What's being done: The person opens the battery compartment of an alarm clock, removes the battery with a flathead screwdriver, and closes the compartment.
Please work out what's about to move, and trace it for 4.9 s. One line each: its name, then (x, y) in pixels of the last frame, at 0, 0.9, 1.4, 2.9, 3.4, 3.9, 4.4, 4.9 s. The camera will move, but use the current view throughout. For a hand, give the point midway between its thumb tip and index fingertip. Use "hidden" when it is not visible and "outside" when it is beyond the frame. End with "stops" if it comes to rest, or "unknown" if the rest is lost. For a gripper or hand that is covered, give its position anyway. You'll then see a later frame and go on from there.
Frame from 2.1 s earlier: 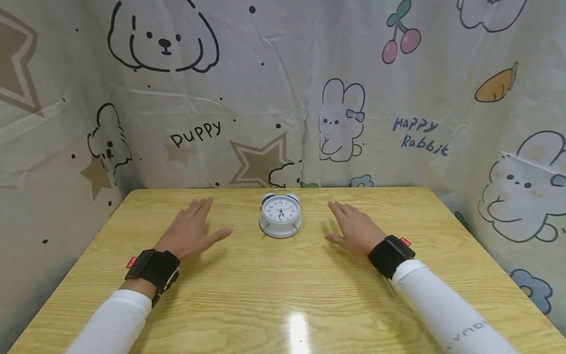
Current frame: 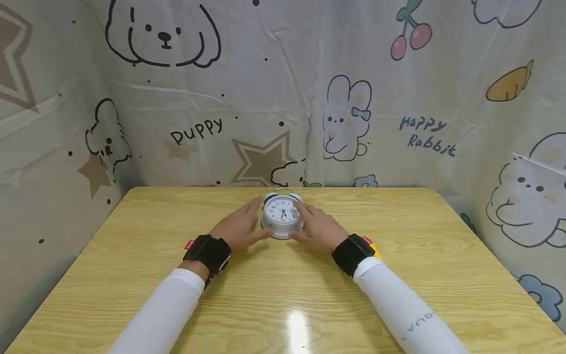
white twin-bell alarm clock: (282, 215) (282, 215) (283, 215) (283, 228) (283, 238) (284, 248) (284, 256) (285, 264)
left hand: (263, 211) (267, 212) (266, 211) (266, 224) (265, 233) (265, 243) (265, 252) (266, 259)
right hand: (285, 215) (286, 213) (287, 213) (288, 227) (288, 236) (290, 246) (290, 255) (290, 263)

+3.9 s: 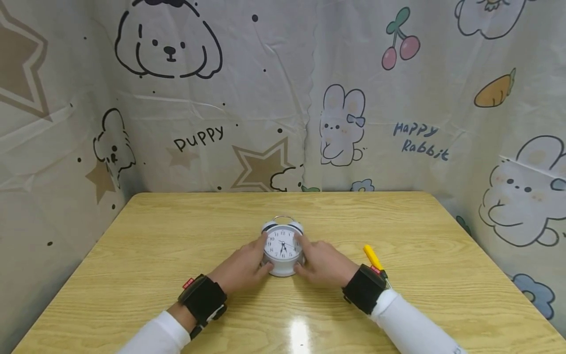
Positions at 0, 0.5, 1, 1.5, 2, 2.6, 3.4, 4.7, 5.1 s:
white twin-bell alarm clock: (283, 249) (283, 257) (283, 264) (285, 268) (285, 267) (284, 268) (284, 269) (284, 272) (285, 274)
left hand: (265, 244) (265, 253) (265, 260) (265, 263) (265, 264) (267, 259) (264, 266) (271, 273) (273, 270)
right hand: (289, 248) (289, 256) (288, 263) (290, 269) (290, 269) (289, 266) (291, 272) stops

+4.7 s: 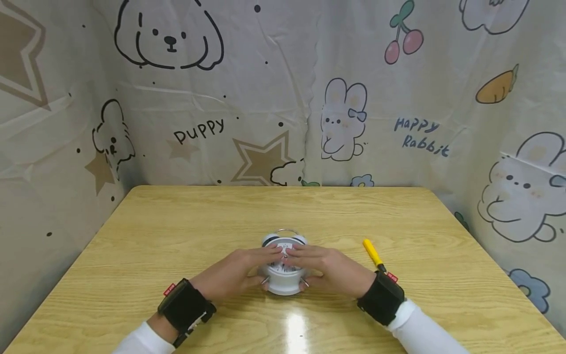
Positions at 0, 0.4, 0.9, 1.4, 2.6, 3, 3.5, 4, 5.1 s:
white twin-bell alarm clock: (285, 265) (285, 267) (286, 266) (288, 261) (287, 252) (288, 252) (287, 253) (288, 262) (289, 277)
black battery cover: hidden hidden hidden hidden hidden (287, 242) (287, 236) (288, 239) (288, 255)
left hand: (271, 266) (273, 264) (274, 256) (275, 253) (268, 241) (265, 236) (264, 232) (267, 239) (269, 261)
right hand: (286, 271) (287, 267) (287, 257) (290, 250) (295, 238) (296, 233) (299, 232) (297, 239) (297, 258)

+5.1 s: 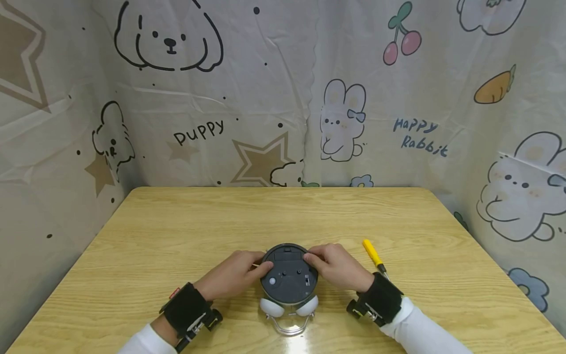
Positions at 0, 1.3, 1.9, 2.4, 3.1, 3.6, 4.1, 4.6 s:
left hand: (269, 262) (273, 263) (273, 262) (271, 259) (280, 268) stops

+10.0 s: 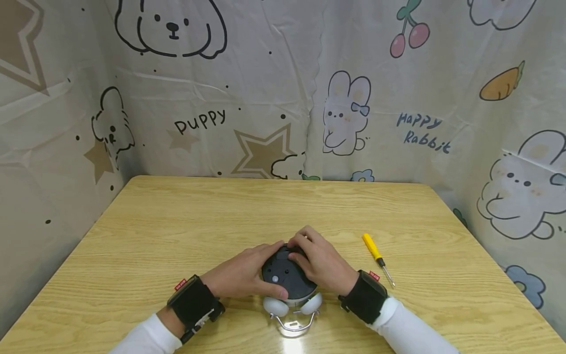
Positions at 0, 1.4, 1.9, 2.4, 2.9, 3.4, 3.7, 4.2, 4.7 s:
black battery cover: (287, 254) (286, 253) (286, 252) (309, 238) (320, 244) (325, 254) (327, 258) stops
right hand: (282, 249) (287, 248) (289, 247) (306, 233) (315, 236) (319, 244) (321, 248) stops

